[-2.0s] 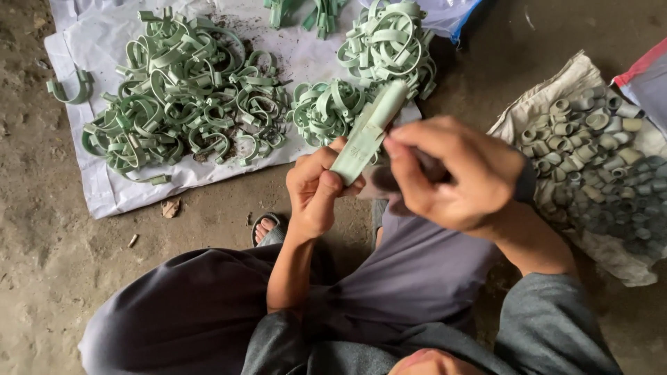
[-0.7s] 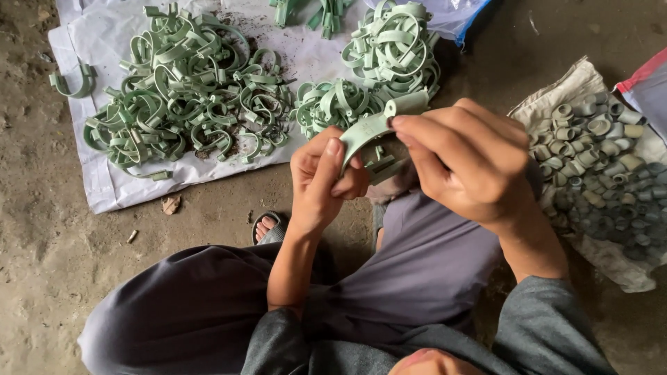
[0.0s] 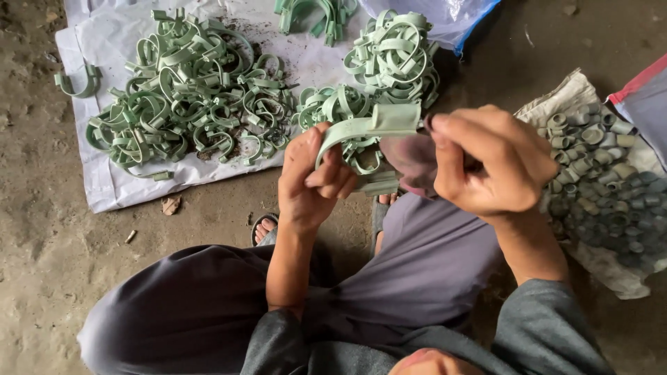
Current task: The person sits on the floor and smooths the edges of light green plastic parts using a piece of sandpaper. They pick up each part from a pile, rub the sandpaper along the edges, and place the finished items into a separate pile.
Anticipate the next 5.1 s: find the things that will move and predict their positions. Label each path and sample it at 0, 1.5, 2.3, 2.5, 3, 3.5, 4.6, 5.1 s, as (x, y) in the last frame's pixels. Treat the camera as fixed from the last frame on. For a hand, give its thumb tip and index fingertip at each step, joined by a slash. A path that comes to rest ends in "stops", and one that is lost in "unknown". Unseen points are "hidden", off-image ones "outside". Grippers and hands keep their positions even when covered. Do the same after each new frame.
light green U-shaped plastic clamp: (360, 130) (385, 154) (399, 152) (374, 149) (334, 135) (328, 135) (343, 126) (372, 125)
maroon sanding cloth: (415, 158) (426, 155) (433, 155) (432, 165) (410, 165) (401, 161) (417, 166) (432, 174)
left hand: (316, 136)/(330, 162) (368, 130)/(383, 134) (376, 184)/(401, 148) (329, 179)/(343, 162) (341, 170)/(333, 194) (334, 175)/(338, 199) (287, 152)/(294, 147) (346, 146)/(330, 112)
right hand: (442, 128)/(446, 119) (425, 118)/(450, 123) (448, 103)/(477, 107) (476, 82)/(492, 74) (414, 110)/(419, 104) (400, 113)/(392, 116) (418, 161)/(406, 97) (440, 156)/(429, 121)

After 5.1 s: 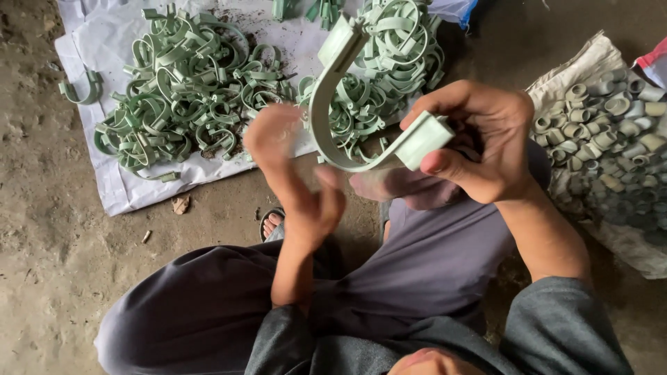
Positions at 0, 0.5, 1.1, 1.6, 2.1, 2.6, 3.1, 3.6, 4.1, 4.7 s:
light green U-shaped plastic clamp: (349, 130) (365, 130) (374, 126) (374, 129) (372, 131) (374, 126) (383, 130) (372, 117) (367, 131) (364, 113)
maroon sanding cloth: (417, 179) (412, 166) (390, 166) (409, 153) (409, 147) (394, 174) (439, 135) (426, 140) (409, 171) (392, 164)
left hand: (321, 157)/(300, 122) (335, 161)/(354, 171) (354, 163)/(365, 173) (359, 164)/(372, 173) (343, 158)/(369, 174) (362, 159)/(378, 165) (350, 154)/(374, 170) (365, 156)/(382, 150) (383, 169)/(385, 161) (363, 152)/(376, 139)
right hand: (423, 162)/(412, 121) (440, 126)/(457, 117) (413, 135)/(392, 134) (419, 97)/(426, 87) (413, 139)/(414, 128) (403, 131)/(398, 127) (441, 105)/(454, 94) (441, 76)/(447, 71) (389, 128)/(391, 119) (396, 124)/(395, 121)

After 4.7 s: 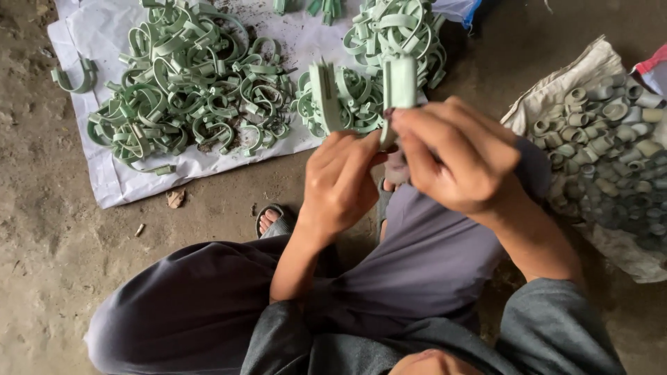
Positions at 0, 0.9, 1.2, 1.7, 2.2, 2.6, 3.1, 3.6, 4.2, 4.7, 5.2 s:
light green U-shaped plastic clamp: (370, 109) (371, 110) (373, 97) (390, 72) (358, 83) (367, 99) (407, 91) (410, 106) (404, 108) (413, 134) (391, 136)
maroon sanding cloth: (397, 161) (413, 158) (413, 157) (406, 148) (409, 154) (403, 160) (403, 168) (398, 172) (393, 167) (405, 181) (425, 142)
left hand: (368, 149)/(381, 136) (370, 164)/(376, 144) (382, 151)/(362, 117) (340, 151)/(365, 183) (365, 160)/(398, 154) (364, 152)/(374, 149) (380, 164)/(379, 150) (377, 147)/(378, 142) (374, 144)/(369, 154) (385, 174)/(373, 193) (397, 176)/(384, 171)
right hand: (403, 121)/(402, 118) (423, 106)/(412, 96) (385, 138)/(394, 140) (402, 93)/(383, 111) (416, 106)/(399, 98) (412, 120)/(409, 119) (394, 115)/(392, 100) (400, 94)/(382, 95) (376, 100)/(380, 80) (429, 105)/(449, 88) (388, 115)/(400, 112)

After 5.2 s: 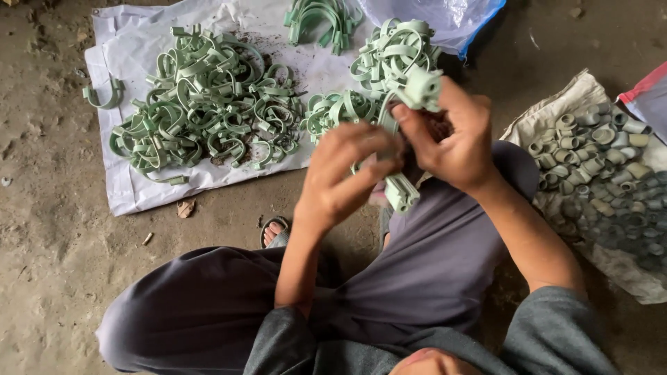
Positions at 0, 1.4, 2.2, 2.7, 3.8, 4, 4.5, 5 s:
light green U-shaped plastic clamp: (398, 130) (384, 122) (378, 97) (394, 116) (376, 76) (334, 98) (345, 9) outside
maroon sanding cloth: (427, 135) (405, 161) (422, 137) (409, 165) (469, 112) (408, 139) (333, 141) (270, 13)
left hand: (402, 166)/(392, 159) (346, 138)/(342, 133) (382, 144)/(378, 144) (383, 160)/(382, 158) (318, 121)/(319, 103) (244, 97)/(272, 87) (290, 78)/(299, 95) (265, 44)/(285, 71)
right hand: (395, 111)/(406, 110) (413, 107)/(409, 51) (428, 94)/(466, 59) (406, 121)/(423, 128) (444, 87)/(470, 8) (368, 121)/(358, 82) (364, 47)/(361, 29) outside

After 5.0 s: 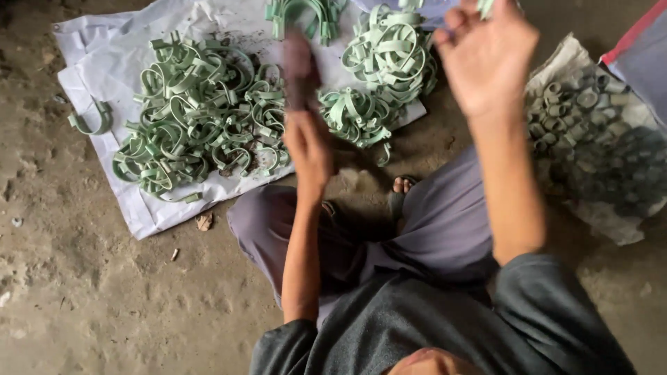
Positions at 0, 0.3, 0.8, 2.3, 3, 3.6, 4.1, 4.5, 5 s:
light green U-shaped plastic clamp: (485, 6) (440, 19) (408, 10) hidden hidden hidden hidden hidden hidden
maroon sanding cloth: (302, 83) (283, 86) (278, 90) (344, 107) (341, 139) (320, 161) (329, 161) (335, 152) (334, 147)
left hand: (303, 114)/(321, 132) (283, 101)/(286, 83) (277, 103)/(260, 76) (336, 131)/(352, 114) (297, 146)/(300, 132) (279, 153)/(294, 162) (316, 182)/(313, 167) (297, 138)/(296, 138) (303, 147)/(316, 156)
right hand: (494, 5)/(490, 3) (430, 27)/(435, 19) (432, 14)/(426, 3) (359, 103)/(356, 76) (361, 107)/(363, 110) (357, 138)/(344, 147) (371, 120)/(363, 142) (352, 167)/(351, 140) (362, 112)/(354, 133)

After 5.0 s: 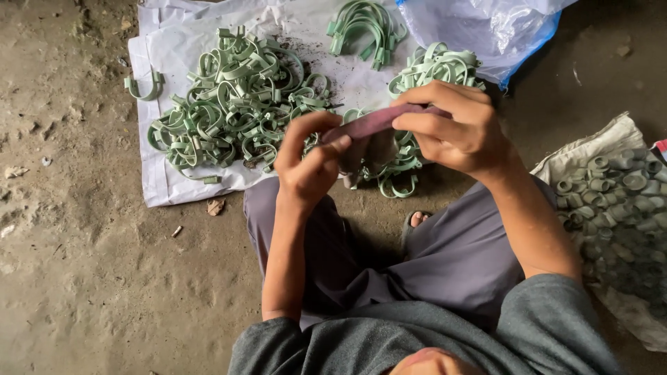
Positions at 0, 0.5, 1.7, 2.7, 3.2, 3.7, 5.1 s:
maroon sanding cloth: (370, 135) (374, 139) (366, 157) (362, 169) (392, 160) (416, 152) (390, 170)
light green U-shaped plastic clamp: hidden hidden hidden hidden (172, 160) (162, 152) (348, 152)
left hand: (338, 128)/(350, 141) (365, 136)/(350, 105) (360, 138)/(356, 140) (300, 146)/(309, 146) (205, 171)/(190, 167) (175, 157)/(171, 163) (341, 184)/(357, 190)
right hand: (409, 105)/(395, 124) (402, 107)/(396, 131) (368, 144)/(374, 139) (410, 108)/(413, 105) unknown

